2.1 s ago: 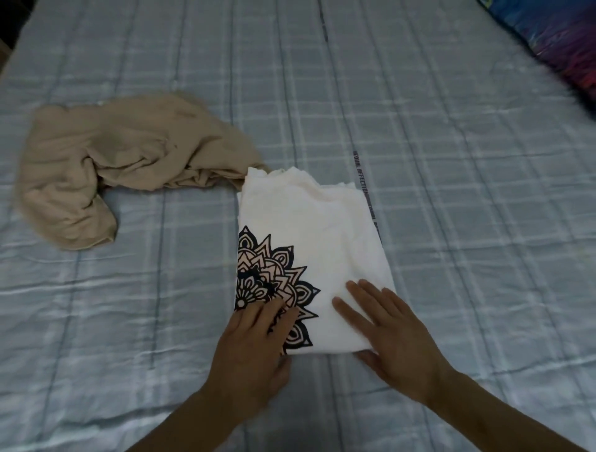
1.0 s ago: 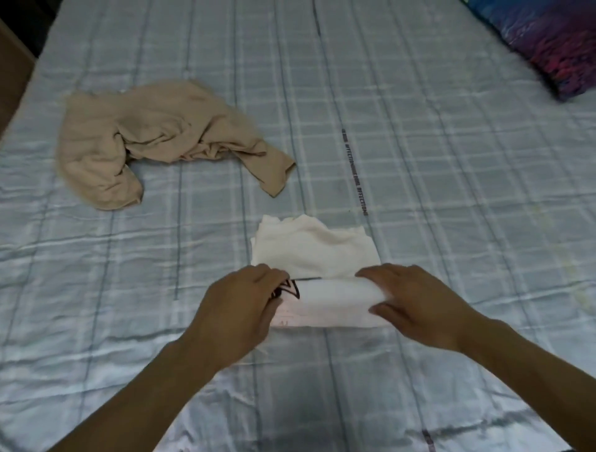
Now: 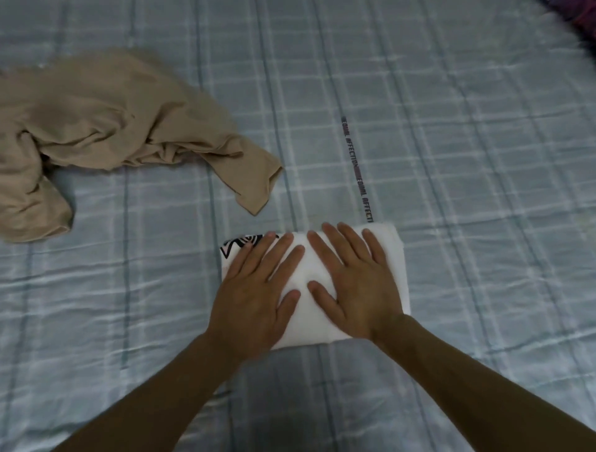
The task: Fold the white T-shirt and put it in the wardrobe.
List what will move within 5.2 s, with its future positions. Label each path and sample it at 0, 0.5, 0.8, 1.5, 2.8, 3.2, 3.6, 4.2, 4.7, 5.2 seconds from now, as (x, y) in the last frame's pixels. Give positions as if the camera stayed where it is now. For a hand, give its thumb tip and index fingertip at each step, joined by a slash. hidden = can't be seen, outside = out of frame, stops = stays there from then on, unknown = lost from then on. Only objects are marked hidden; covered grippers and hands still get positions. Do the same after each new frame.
white T-shirt with black print: (312, 284) (312, 284) (318, 278) (325, 273) hidden hidden hidden hidden hidden hidden
left hand: (295, 284)/(295, 247) (322, 357)/(314, 294) (282, 333)/(303, 277) (248, 334)/(284, 289) unknown
right hand: (312, 278)/(317, 235) (317, 347)/(337, 272) (335, 328)/(337, 264) (385, 323)/(367, 274) unknown

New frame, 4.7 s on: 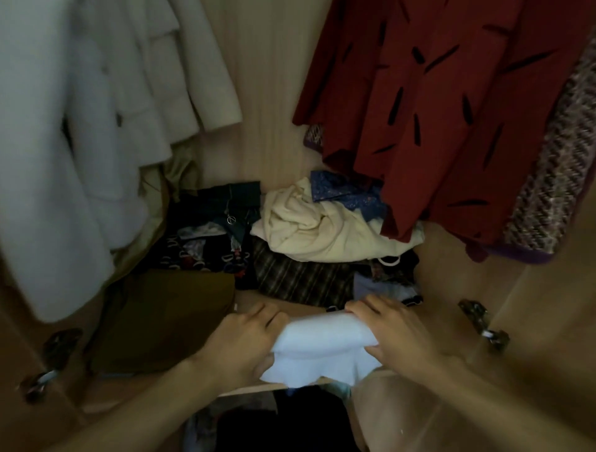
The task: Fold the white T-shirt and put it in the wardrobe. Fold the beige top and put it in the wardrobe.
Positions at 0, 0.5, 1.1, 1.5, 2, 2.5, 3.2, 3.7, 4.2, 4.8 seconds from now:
white T-shirt with black print: (319, 347) (312, 264) (308, 318) (306, 318) (306, 318) (306, 318) hidden hidden hidden hidden
left hand: (259, 373)/(276, 338) (274, 278)/(280, 272) (302, 323)/(295, 304) (299, 329)/(295, 308) (302, 306)/(299, 290) (430, 392)/(425, 364) unknown
right hand: (376, 357)/(350, 316) (345, 286)/(338, 269) (318, 322)/(321, 306) (319, 319)/(320, 303) (326, 311)/(330, 288) (457, 416)/(473, 382) unknown

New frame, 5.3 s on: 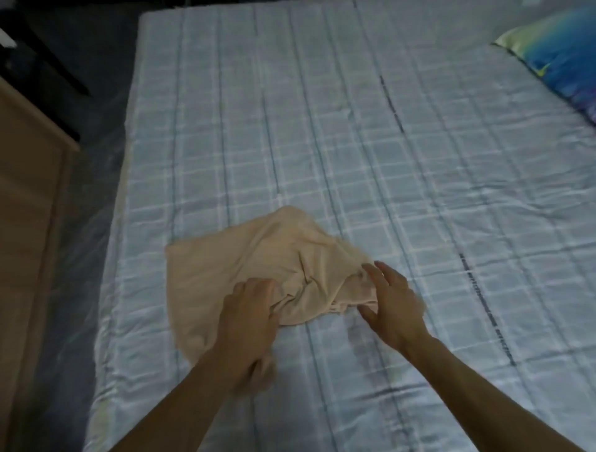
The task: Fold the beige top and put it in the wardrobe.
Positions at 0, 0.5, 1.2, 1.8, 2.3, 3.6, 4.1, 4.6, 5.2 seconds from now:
beige long-sleeved top: (275, 270) (284, 277) outside outside outside outside outside hidden hidden
left hand: (274, 310)/(275, 285) (250, 291)/(253, 286) unknown
right hand: (358, 309)/(366, 269) (392, 283)/(385, 281) unknown

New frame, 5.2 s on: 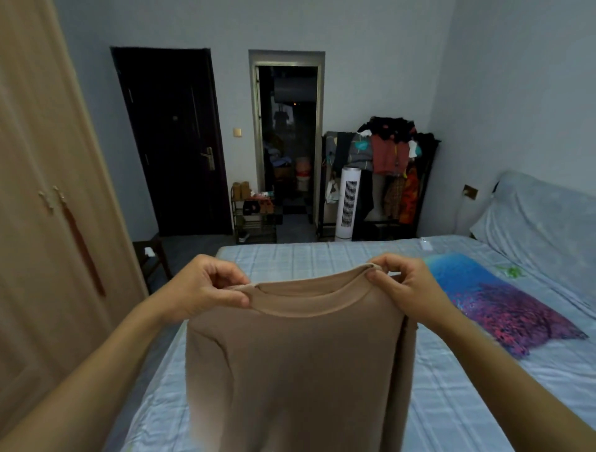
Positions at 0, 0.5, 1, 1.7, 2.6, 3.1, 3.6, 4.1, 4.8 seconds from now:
beige long-sleeved top: (303, 363) (312, 365) (317, 372) (323, 376) (296, 374) (298, 376) (295, 377) (305, 373) (318, 357)
left hand: (254, 299)/(253, 288) (280, 282)/(273, 287) (315, 295)/(334, 288) (331, 306)/(324, 303) (295, 295)/(300, 291) (284, 300)/(290, 296) (294, 292)/(298, 288) (286, 291)/(289, 289) (259, 296)/(259, 297)
right hand: (367, 270)/(365, 273) (350, 277)/(354, 286) (315, 290)/(322, 283) (332, 303)/(327, 296) (323, 337)/(318, 318) (330, 339)/(334, 336) (329, 349)/(332, 345) (332, 370)/(340, 377) (370, 328)/(370, 335)

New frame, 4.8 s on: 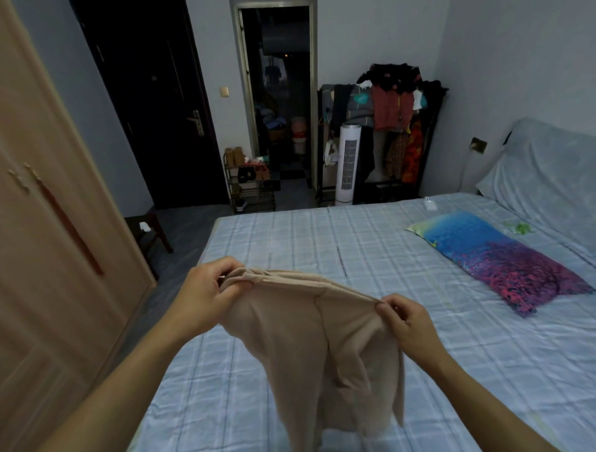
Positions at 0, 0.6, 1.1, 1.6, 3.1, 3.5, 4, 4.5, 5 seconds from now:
beige long-sleeved top: (321, 345) (317, 319) (308, 239) (322, 348) (308, 394) (313, 387) (311, 386) (304, 380) (301, 398)
left hand: (249, 281)/(250, 283) (267, 258)/(269, 257) (254, 211)/(260, 207) (261, 368)/(269, 364) (292, 359)/(293, 357) (313, 354)/(317, 339) (314, 359)/(321, 348) (301, 339)/(296, 341) (290, 347)/(288, 345)
right hand: (378, 305)/(378, 314) (363, 308)/(371, 308) (369, 234)/(358, 224) (381, 345)/(369, 342) (340, 363)/(348, 357) (336, 359)/(339, 361) (323, 360)/(328, 356) (316, 345)/(316, 344) (314, 352)/(315, 353)

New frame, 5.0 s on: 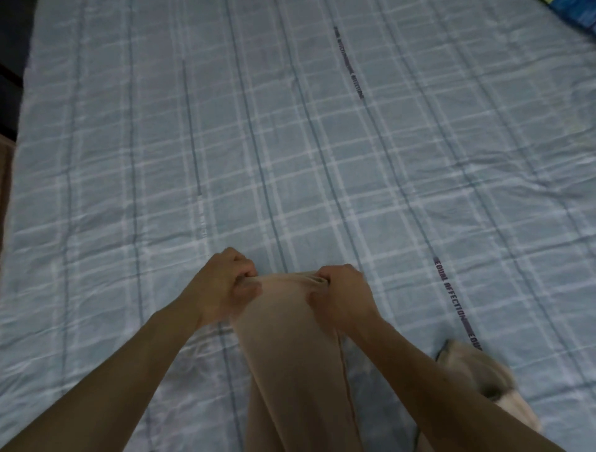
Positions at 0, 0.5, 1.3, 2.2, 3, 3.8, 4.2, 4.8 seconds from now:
beige long-sleeved top: (300, 373) (307, 374) (365, 371) (339, 376) (339, 376) (327, 370) (326, 365) (360, 391)
left hand: (262, 289)/(258, 284) (262, 299)/(256, 287) (325, 330)/(315, 332) (353, 304)/(350, 269) (426, 415)/(425, 383) (481, 384)/(469, 359) (519, 385)/(521, 344) outside
right hand: (316, 292)/(322, 299) (327, 287)/(348, 302) (418, 273)/(430, 283) (356, 295)/(369, 257) (488, 362)/(480, 339) (493, 380)/(499, 351) (527, 396)/(529, 367) outside

